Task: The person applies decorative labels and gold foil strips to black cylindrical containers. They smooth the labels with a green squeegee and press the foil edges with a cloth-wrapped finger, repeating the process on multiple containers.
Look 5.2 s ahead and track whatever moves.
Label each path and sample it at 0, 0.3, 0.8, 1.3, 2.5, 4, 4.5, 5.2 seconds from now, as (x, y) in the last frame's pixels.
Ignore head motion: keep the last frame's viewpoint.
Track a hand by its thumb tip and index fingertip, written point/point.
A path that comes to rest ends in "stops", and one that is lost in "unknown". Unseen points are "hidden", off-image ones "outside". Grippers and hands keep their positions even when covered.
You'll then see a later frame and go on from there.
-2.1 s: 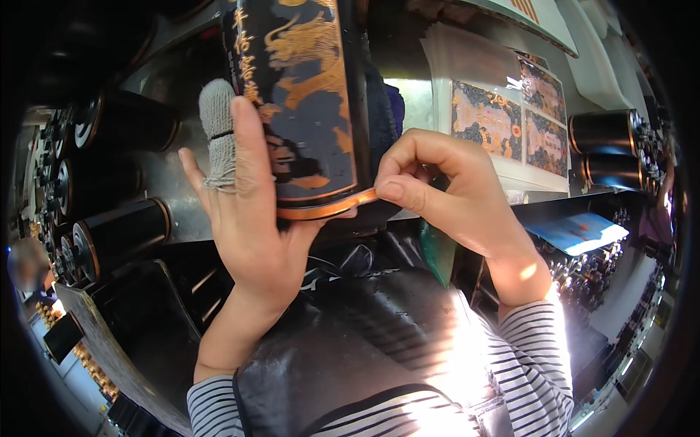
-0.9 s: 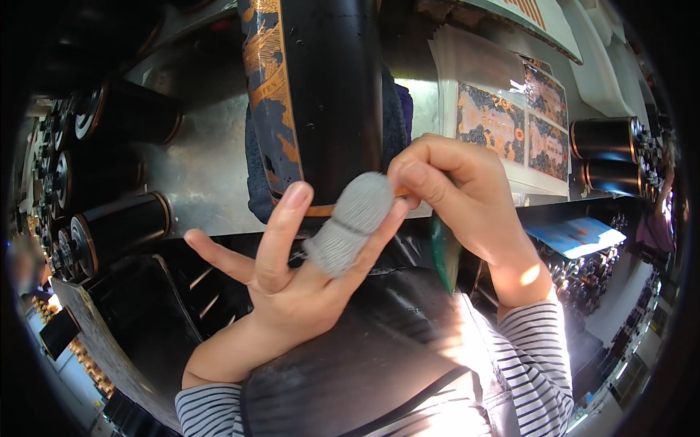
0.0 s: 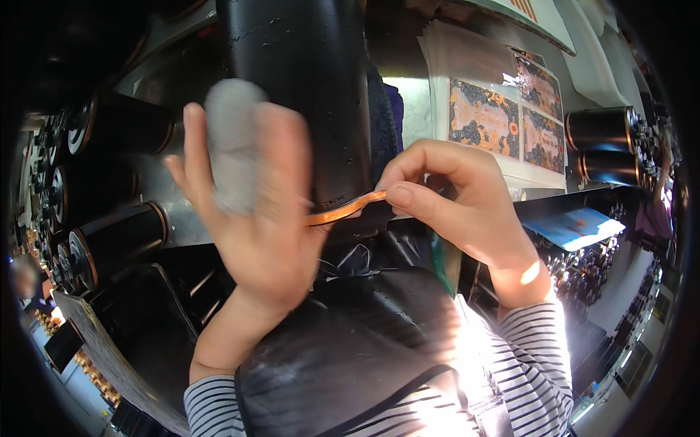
black cylindrical bottle: (301, 93) (300, 103) (290, 101) (286, 92) (304, 63) (295, 86) (352, 136) (111, 193)
gold foil strip: (339, 212) (318, 216) (319, 219) (331, 210) hidden (322, 208) (354, 174) hidden
green squeegee: (442, 262) (431, 262) (430, 272) (444, 270) (375, 223) (395, 245) (521, 16) outside
left hand: (333, 204)/(292, 142) (300, 245)/(285, 203) (300, 209)/(239, 153) (315, 229)/(287, 142) (323, 176)/(308, 50) (333, 242)/(235, 148) (404, 14)/outside (59, 222)/(53, 226)
right hand: (387, 190)/(388, 193) (370, 197)/(378, 195) (373, 210)/(380, 204) (387, 201)/(393, 195) (367, 225)/(391, 187) (417, 265)/(408, 258) (538, 13)/outside outside

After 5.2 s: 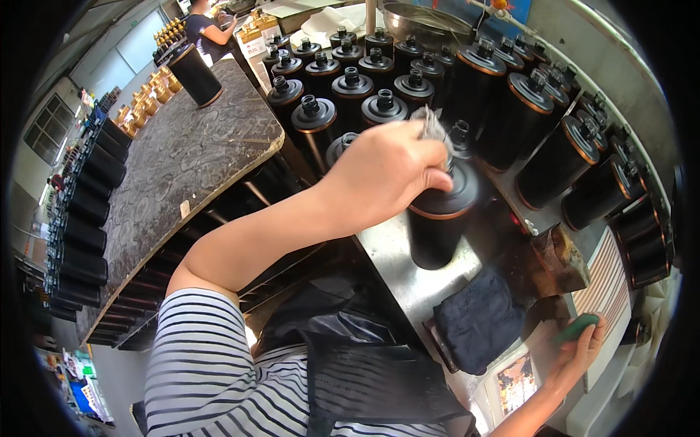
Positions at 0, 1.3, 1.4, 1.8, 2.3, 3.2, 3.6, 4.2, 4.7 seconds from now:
black cylindrical bottle: (441, 213) (415, 200) stops
green squeegee: (576, 328) (496, 298) (503, 337) outside (518, 430) (542, 429) outside (557, 355) (544, 348)
black cylindrical bottle: hidden (154, 229) (244, 228) (511, 283) (494, 279) (500, 294) (541, 308) (523, 302) (523, 302)
decorative dragon label: (550, 398) (550, 398) (550, 398) (550, 398) (550, 398) (565, 398) (550, 411) (516, 313) (519, 307)
left hand: (443, 185)/(431, 169) (153, 264)/(151, 207) (223, 278)/(245, 195) (539, 258)/(527, 261) (504, 233)/(505, 225) (454, 352)/(502, 327) (539, 288)/(543, 271) (539, 263)/(529, 263) (536, 252)/(525, 264)
right hand: (590, 326)/(593, 312) (518, 286)/(522, 259) (518, 334)/(523, 310) outside/(507, 436) (542, 414)/(547, 422) (576, 408)/(577, 411) (585, 398)/(583, 401) (564, 302)/(558, 310) (567, 303)/(557, 308)

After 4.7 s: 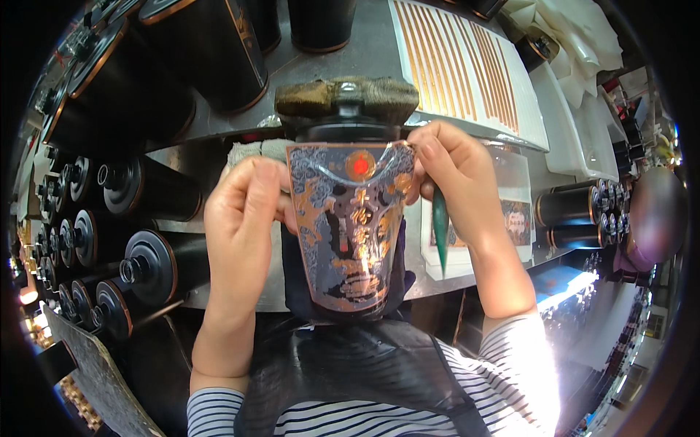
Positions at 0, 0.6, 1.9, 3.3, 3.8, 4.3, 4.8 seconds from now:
green squeegee: (440, 227) (440, 316) (420, 226) (434, 295) (443, 278) (437, 275) (435, 282)
black cylindrical bottle: (348, 213) (348, 213) (348, 213) (346, 215) (346, 216) (349, 219) (367, 213)
decorative dragon label: (350, 227) (353, 219) (350, 229) (348, 222) (349, 223) (350, 228) (371, 220)
left hand: (281, 168)/(293, 189) (314, 279)/(303, 281) (281, 168)/(280, 131) (315, 317)/(283, 169) (305, 288)/(272, 146) (320, 264)/(270, 137) (347, 247)/(309, 129)
right hand: (411, 149)/(406, 161) (409, 256)/(406, 264) (399, 156)/(409, 127) (382, 292)/(394, 160) (390, 278)/(412, 133) (381, 280)/(402, 129) (390, 285)/(418, 142)

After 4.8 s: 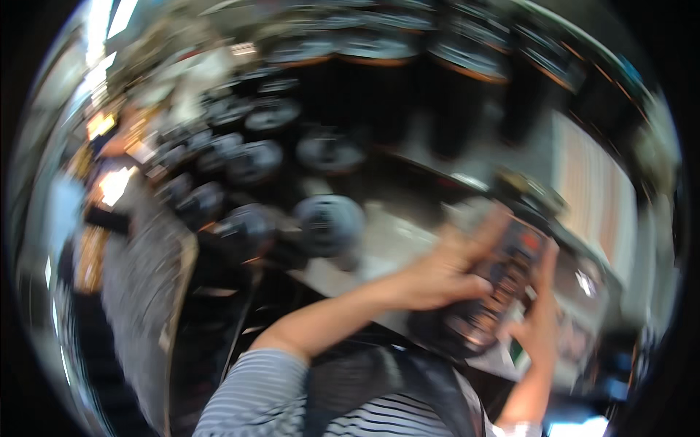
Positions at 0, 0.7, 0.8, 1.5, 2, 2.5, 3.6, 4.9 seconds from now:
green squeegee: (516, 350) (574, 303) (579, 297) (444, 265) (493, 262) (450, 355) (460, 351) (572, 214)
black cylindrical bottle: (501, 279) (498, 282) (490, 278) (478, 279) (489, 277) (493, 272) (476, 260) (473, 269)
decorative dragon label: (503, 284) (509, 281) (502, 281) (496, 285) (496, 283) (496, 276) (476, 264) (468, 271)
left hand: (488, 292)/(494, 203) (462, 350)/(472, 262) (466, 343)/(467, 256) (407, 286)/(424, 255) (403, 287)/(424, 266) (440, 348)/(449, 259) (441, 337)/(443, 260) (439, 332)/(445, 266)
right hand: (486, 339)/(550, 245) (584, 284)/(582, 264) (584, 289)/(595, 268) (474, 293)/(471, 279) (505, 293)/(507, 287) (487, 347)/(492, 342) (498, 314)/(507, 301) (568, 230)/(586, 215)

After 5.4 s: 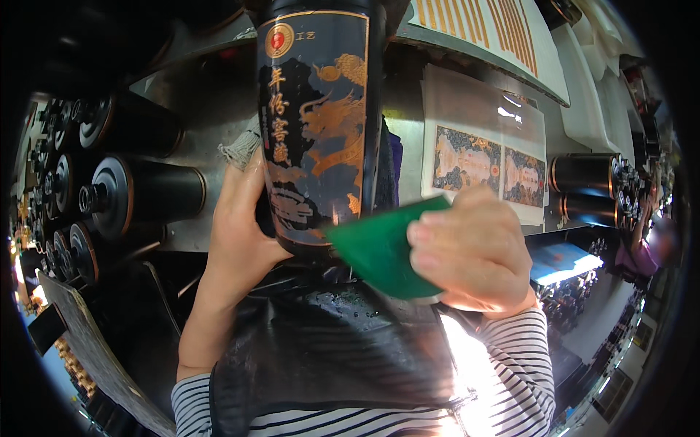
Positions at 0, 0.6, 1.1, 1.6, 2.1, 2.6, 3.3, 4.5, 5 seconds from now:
green squeegee: (388, 249) (333, 297) (267, 189) outside (286, 187) (361, 293) (541, 158) (477, 109) (466, 91)
black cylindrical bottle: (319, 131) (333, 130) (346, 119) (334, 128) (312, 125) (296, 150) (326, 105) stops
decorative dragon label: (312, 131) (333, 127) (350, 115) (351, 127) (309, 126) (291, 160) (354, 142) stops
gold foil strip: hidden hidden hidden hidden hidden hidden (549, 70) (333, 22) (328, 27)
left hand: (318, 233)/(278, 142) (321, 231)/(263, 133) (318, 225)/(276, 137) (324, 243)/(246, 133) (307, 243)/(294, 170) (294, 229)/(293, 181) (394, 242)/(404, 151) (274, 16)/(262, 26) (275, 24)/(255, 33)
right hand: (413, 263)/(415, 251) (373, 298)/(359, 288) (334, 150)/(311, 108) (354, 26)/(353, 2) (363, 174)/(356, 163) (387, 290)/(376, 260) (541, 123)/(549, 121) (387, 24)/(400, 40) (386, 33)/(404, 35)

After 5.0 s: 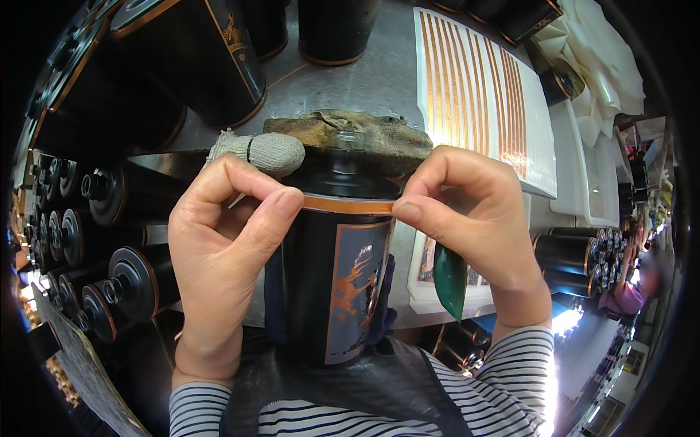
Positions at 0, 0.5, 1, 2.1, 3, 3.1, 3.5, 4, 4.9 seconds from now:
green squeegee: (450, 279) (443, 278) (448, 278) (460, 253) (476, 264) stops
black cylindrical bottle: (335, 268) (335, 268) (333, 268) (354, 278) (353, 272) (343, 267) (336, 267) (339, 261) (353, 271)
decorative dragon label: (357, 290) (357, 290) (356, 292) (357, 312) (362, 284) (357, 283) (335, 277) hidden hidden
gold foil strip: (346, 205) (345, 208) (347, 203) (409, 197) (412, 197) (419, 194) (368, 188) (344, 190) (406, 197)
left hand: (298, 196)/(278, 201) (298, 199)/(284, 194) (304, 178)/(311, 145) (342, 266)/(392, 212) (347, 281)/(393, 219) (358, 275)/(404, 221) (364, 285)/(275, 171) (357, 272)/(404, 210) (329, 287)/(366, 212)
right hand: (396, 211)/(411, 208) (388, 214)/(411, 211) (391, 206)/(413, 213) (438, 160)/(421, 189) (443, 186)/(433, 201) (442, 182)/(430, 200) (455, 177)/(440, 196) (454, 182)/(439, 198) (447, 189)/(445, 199)

